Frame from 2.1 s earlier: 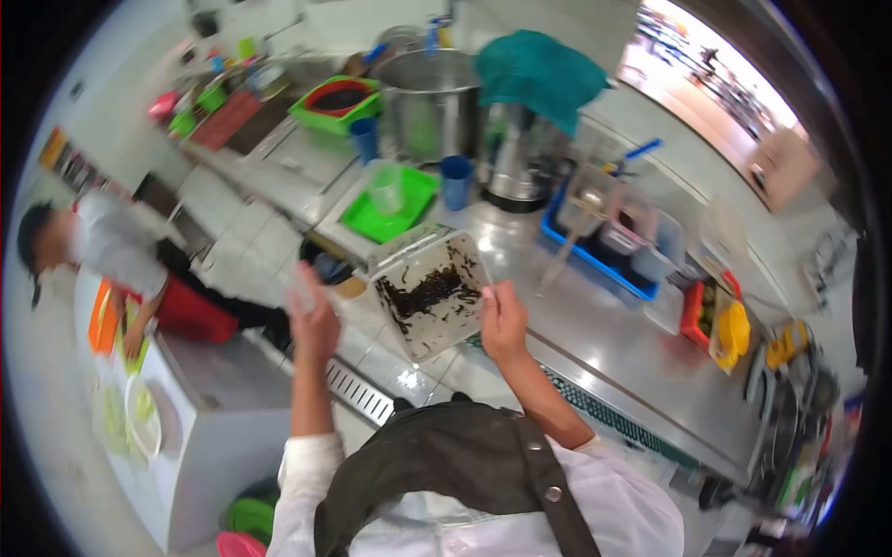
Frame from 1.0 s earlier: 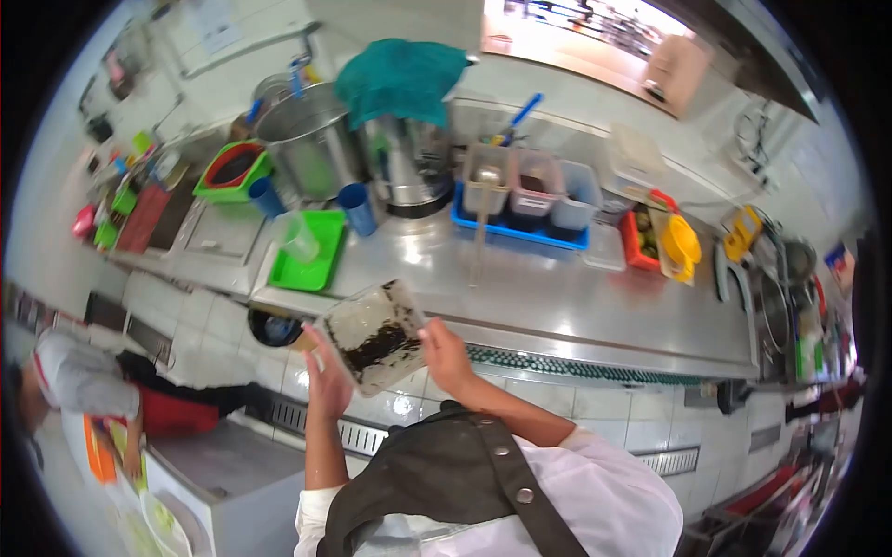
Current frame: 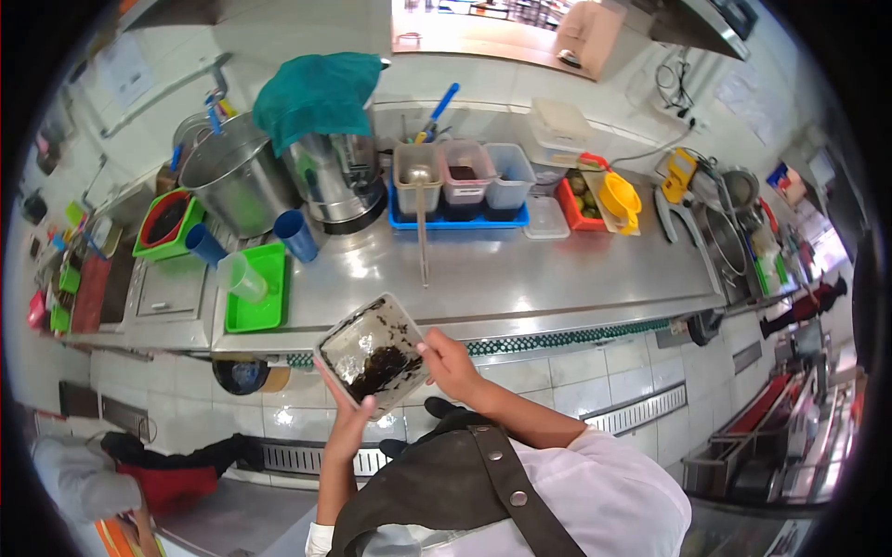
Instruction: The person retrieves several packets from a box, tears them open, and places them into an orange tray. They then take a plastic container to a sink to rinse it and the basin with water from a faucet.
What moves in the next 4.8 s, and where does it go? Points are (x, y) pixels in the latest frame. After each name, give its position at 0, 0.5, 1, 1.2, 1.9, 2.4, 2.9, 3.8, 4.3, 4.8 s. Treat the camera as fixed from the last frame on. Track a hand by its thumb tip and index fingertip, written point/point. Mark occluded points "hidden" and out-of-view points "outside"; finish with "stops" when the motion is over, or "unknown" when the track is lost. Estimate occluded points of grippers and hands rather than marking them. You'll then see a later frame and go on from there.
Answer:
clear tub with dark tea leaves: (374, 354) (502, 248) (511, 246) stops
translucent white lid: (562, 120) (562, 120) (562, 119) (569, 120) (626, 206) (606, 274) (600, 255) stops
clear plastic sachet box: (557, 141) (557, 141) (557, 141) (557, 155) (552, 141) (549, 97) (519, 136) (504, 168) (506, 173) (494, 183)
left hand: (371, 396)/(319, 362) (491, 258)/(475, 244) (561, 144)/(541, 122) (531, 121)/(519, 121) (532, 129)/(530, 134) (528, 94)/(526, 98) (498, 138)/(489, 139) (490, 166)/(480, 166) (491, 170)/(481, 169) (481, 182)/(469, 181)
right hand: (421, 349)/(430, 357) (586, 194)/(585, 200) (578, 123)/(573, 122) (592, 122)/(588, 118) (653, 193)/(642, 191) (631, 264)/(626, 259) (562, 140)/(573, 130) (547, 141)/(560, 134) stops

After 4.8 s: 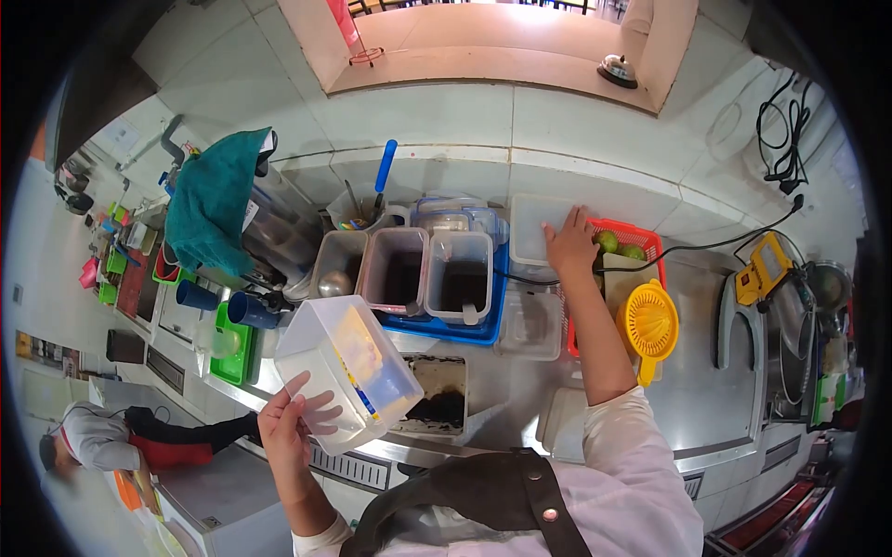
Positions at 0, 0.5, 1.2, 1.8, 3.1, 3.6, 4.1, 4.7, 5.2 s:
clear plastic sachet box: (347, 373) (343, 395) (290, 415) (312, 368) hidden hidden (303, 367) stops
strip of yellow and blue sachets: hidden hidden hidden hidden hidden hidden hidden (146, 425) (214, 463)
left hand: (299, 397)/(306, 374) (294, 421)/(300, 392) (270, 445)/(276, 434) (295, 376)/(296, 378) (172, 376)/(174, 368) (160, 369)/(164, 363) (91, 389)/(77, 363) (131, 418)/(150, 392) (210, 473)/(180, 443)
right hand: (548, 225)/(580, 208) (547, 226)/(580, 211) (506, 221)/(525, 196) (151, 414)/(115, 409) unknown

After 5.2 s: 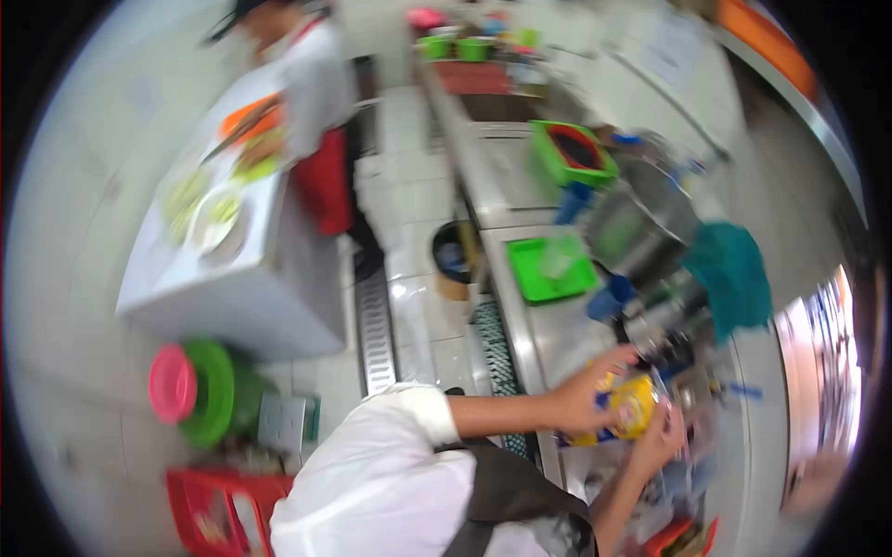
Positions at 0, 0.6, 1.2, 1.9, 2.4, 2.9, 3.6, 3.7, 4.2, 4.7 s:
strip of yellow and blue sachets: (617, 409) (488, 363) (489, 321) (476, 353) (472, 339) (485, 331) (557, 362) (563, 364) (586, 343) (567, 374)
clear plastic wrapper: hidden hidden hidden hidden (514, 323) (532, 323) (569, 370) (576, 371) (627, 349) hidden
left hand: (621, 417)/(637, 366) (500, 366)/(470, 308) (498, 338)/(485, 298) (478, 352)/(475, 338) (452, 323)/(454, 320) (466, 318)/(483, 295) (528, 384)/(527, 373) (540, 373)/(539, 360) (581, 389)/(613, 316) (573, 399)/(589, 376)
right hand: (659, 401)/(653, 404) (488, 359)/(482, 329) (497, 334)/(502, 331) (498, 331)/(501, 328) (509, 333)/(526, 327) (543, 315)/(550, 312) (589, 382)/(594, 391) (595, 384)/(599, 393) (624, 333)/(633, 332) (584, 351)/(597, 337)

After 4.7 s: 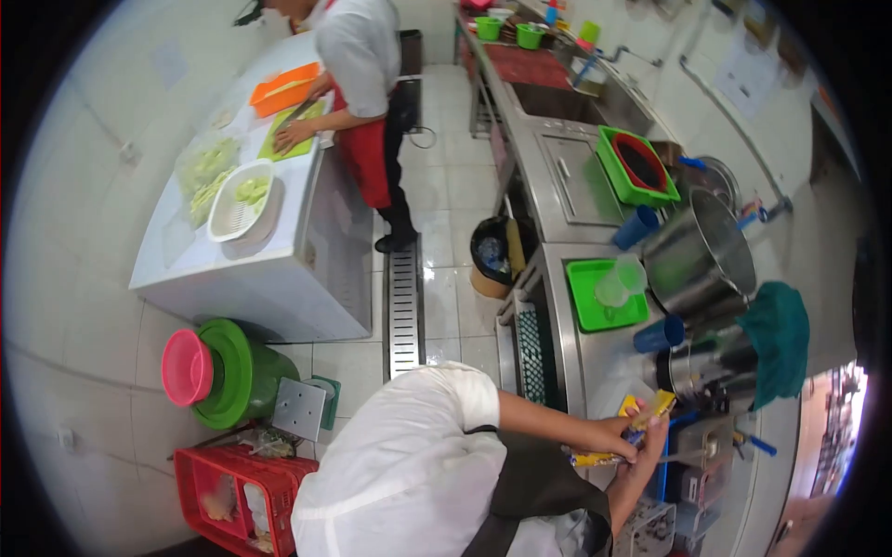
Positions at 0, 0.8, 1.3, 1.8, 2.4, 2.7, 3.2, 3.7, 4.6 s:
strip of yellow and blue sachets: (627, 432) (663, 465) (689, 547) (588, 355) (536, 268) (553, 275) (656, 411) (664, 411) (652, 448)
clear plastic wrapper: hidden hidden (622, 347) (474, 250) (496, 233) (496, 233) hidden hidden hidden
left hand: (630, 460)/(644, 434) (600, 465)/(631, 430) (610, 344)/(607, 335) (483, 261)/(469, 253) (493, 252)/(483, 250) (503, 269)/(501, 272) (639, 399)/(654, 383) (620, 365)/(632, 376) (644, 470)/(641, 466)
right hand: (651, 417)/(660, 397) (698, 473)/(698, 469) outside (602, 354)/(601, 356) (546, 270)/(546, 268) (556, 279)/(568, 280) (675, 432)/(687, 433) (700, 447)/(701, 450) (644, 475)/(641, 471)

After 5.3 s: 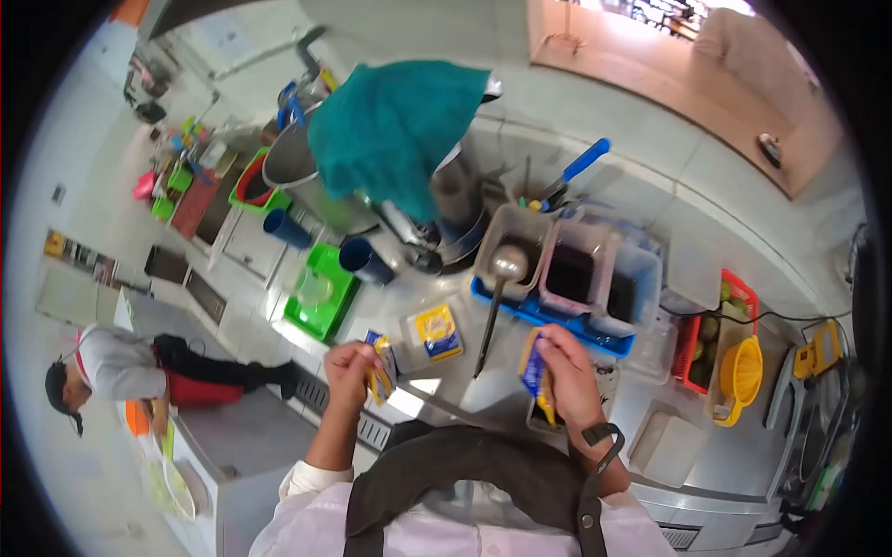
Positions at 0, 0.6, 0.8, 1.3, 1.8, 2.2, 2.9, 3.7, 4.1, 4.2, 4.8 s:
strip of yellow and blue sachets: (378, 366) (331, 366) (355, 359) (405, 362) (373, 363) (377, 384) (380, 392) (384, 359) (336, 346) (332, 346) (402, 334)
yellow and blue sachet: (538, 376) (419, 342) (421, 332) (421, 332) (421, 332) (421, 332) (421, 332) (421, 332) hidden hidden hidden
yellow and blue sachet: hidden hidden hidden hidden hidden hidden hidden (489, 377) (413, 333) stops
left hand: (362, 348)/(371, 359) (282, 341)/(292, 356) (327, 328)/(329, 331) (406, 373)/(408, 366) (405, 393)/(412, 385) (404, 399)/(410, 392) (412, 394)/(415, 392) (335, 323)/(342, 335) (282, 328)/(293, 338) (279, 332)/(291, 340) (397, 330)/(394, 311)
right hand: (539, 345)/(533, 340) (412, 355)/(414, 353) (372, 343)/(373, 344) (447, 377)/(448, 367) (425, 397)/(419, 389) (422, 397)/(421, 393) (423, 397)/(425, 393) (516, 343)/(507, 350) (416, 315)/(422, 312) (420, 328)/(426, 315) (400, 363)/(400, 350)

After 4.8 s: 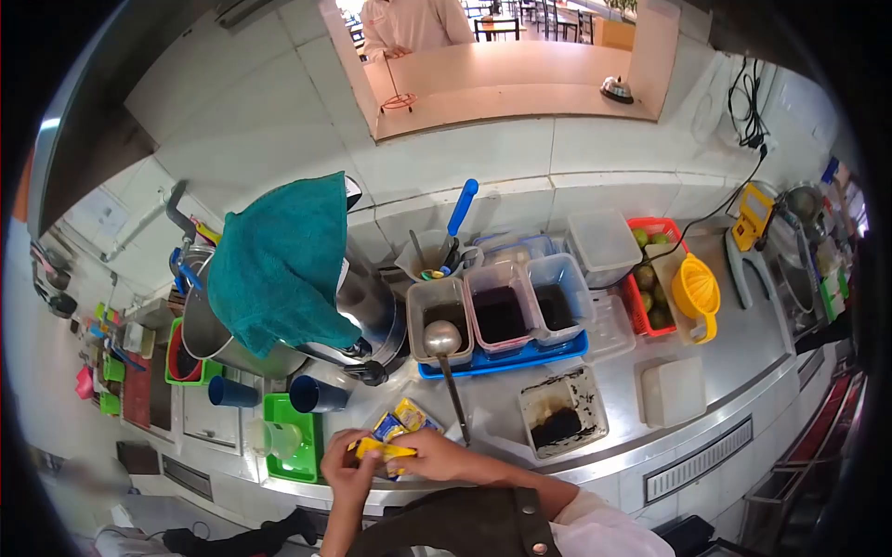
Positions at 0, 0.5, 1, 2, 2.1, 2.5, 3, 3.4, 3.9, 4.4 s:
strip of yellow and blue sachets: (382, 448) (441, 482) (406, 511) (285, 518) (288, 511) (334, 465) (371, 509) (309, 507) (324, 488) (380, 483)
yellow and blue sachet: hidden hidden hidden (391, 429) (396, 431) (384, 438) (366, 447) stops
yellow and blue sachet: hidden hidden hidden hidden hidden hidden hidden (408, 475) (334, 464) (334, 464)
left hand: (375, 447)/(365, 432) (413, 486)/(410, 476) (396, 505)/(397, 498) (261, 503)/(269, 500) (264, 497)/(272, 495) (312, 464)/(307, 447) (371, 501)/(368, 499) (290, 498)/(296, 499) (301, 485)/(308, 487) (358, 494)/(362, 487)
right hand: (396, 473)/(388, 462) (480, 471)/(464, 451) (413, 496)/(410, 496) (402, 444)/(393, 436) (409, 437)/(400, 430) (342, 479)/(337, 458) (413, 506)/(405, 489) (383, 456)/(390, 458) (337, 478)/(333, 463) (412, 477)/(405, 460)

